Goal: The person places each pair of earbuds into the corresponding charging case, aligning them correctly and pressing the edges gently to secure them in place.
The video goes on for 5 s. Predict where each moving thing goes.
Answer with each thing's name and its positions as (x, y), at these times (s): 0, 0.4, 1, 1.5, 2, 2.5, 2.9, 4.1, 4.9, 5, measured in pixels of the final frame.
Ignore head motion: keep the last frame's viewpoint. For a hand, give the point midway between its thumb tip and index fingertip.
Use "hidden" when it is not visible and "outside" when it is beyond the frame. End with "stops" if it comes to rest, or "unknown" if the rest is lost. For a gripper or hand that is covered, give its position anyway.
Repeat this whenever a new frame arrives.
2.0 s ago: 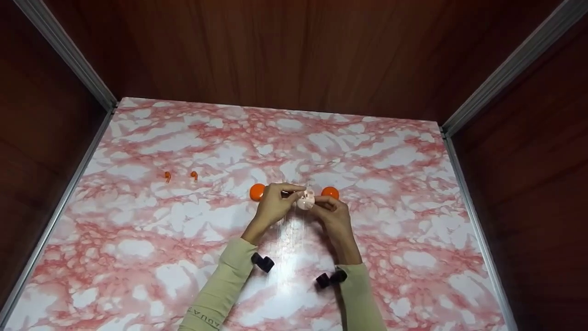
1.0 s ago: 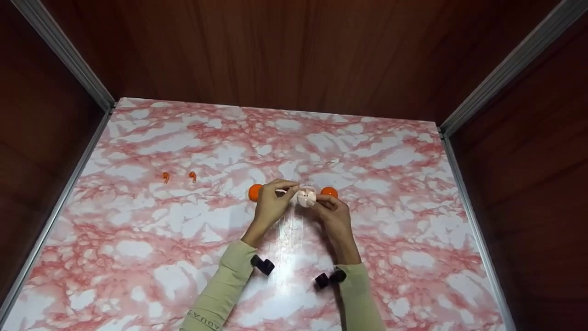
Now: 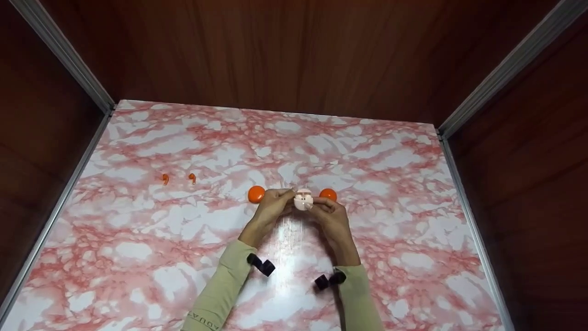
pale pink charging case: (303, 200) (303, 201) (301, 201) (298, 199) (293, 194) (292, 192) (291, 192) hidden (291, 191) (291, 191)
left hand: (305, 189) (305, 190) (303, 190) (299, 191) (295, 188) (294, 189) (292, 190) (252, 180) stops
right hand: (312, 200) (311, 201) (310, 201) (306, 198) (303, 189) (300, 190) (300, 190) (277, 189) (264, 189) (264, 190)

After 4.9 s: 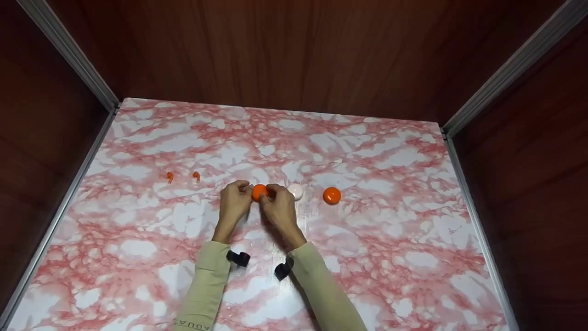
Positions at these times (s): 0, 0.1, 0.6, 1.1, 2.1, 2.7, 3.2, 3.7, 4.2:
orange charging case: (259, 192) (259, 192) (263, 190) (272, 190) (296, 198) (295, 198) (294, 200) stops
left hand: (256, 182) (257, 182) (263, 182) (274, 182) (298, 186) (297, 187) (296, 188) (295, 189) (290, 191)
right hand: (268, 188) (268, 188) (272, 187) (283, 188) (303, 194) (302, 195) (301, 196) stops

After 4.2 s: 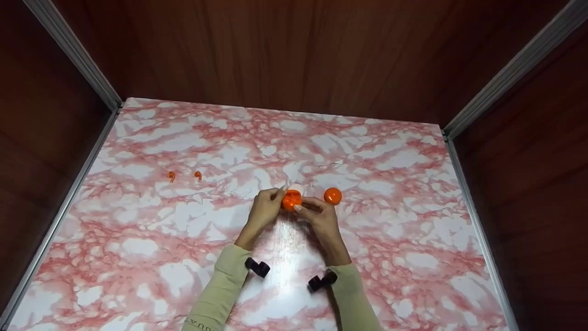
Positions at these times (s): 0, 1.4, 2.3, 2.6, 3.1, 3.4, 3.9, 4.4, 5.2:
orange charging case: (291, 200) (297, 197) stops
left hand: (291, 191) (243, 167) (206, 172) (204, 170) (208, 173) (207, 173) (209, 174) (208, 174) (220, 174)

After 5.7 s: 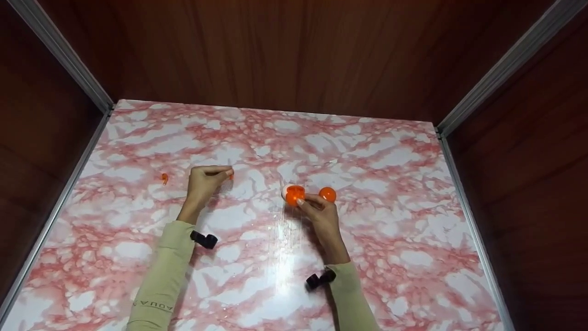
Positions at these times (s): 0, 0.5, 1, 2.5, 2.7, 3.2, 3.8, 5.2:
orange earbud: (231, 173) (257, 173) (270, 178) (293, 184) (296, 186) (299, 189) hidden hidden
left hand: (236, 166) (261, 167) (275, 172) (299, 179) (301, 180) (304, 184) (301, 185) (193, 161)

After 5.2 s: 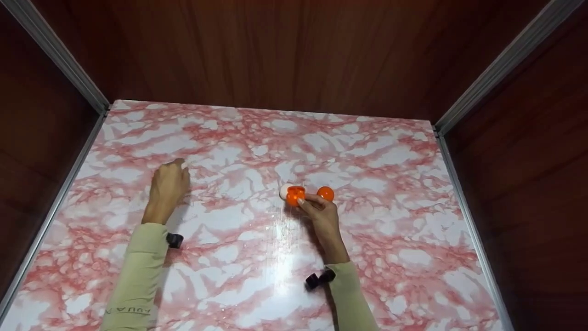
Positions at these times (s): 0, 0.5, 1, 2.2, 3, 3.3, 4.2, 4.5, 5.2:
orange earbud: (162, 178) (162, 178) (162, 178) hidden hidden hidden (228, 167) (243, 167) (273, 179)
left hand: (190, 162) (166, 168) (165, 174) (165, 177) (173, 176) (185, 165) (233, 157) (247, 159) (276, 171)

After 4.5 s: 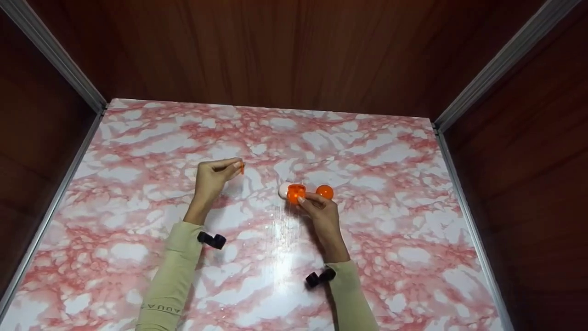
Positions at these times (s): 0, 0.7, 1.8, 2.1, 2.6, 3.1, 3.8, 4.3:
orange earbud: (242, 166) (271, 178) (293, 182) (294, 183) (293, 186) hidden hidden hidden
left hand: (245, 158) (275, 170) (297, 176) (298, 177) (298, 178) (299, 181) (298, 183) (295, 179)

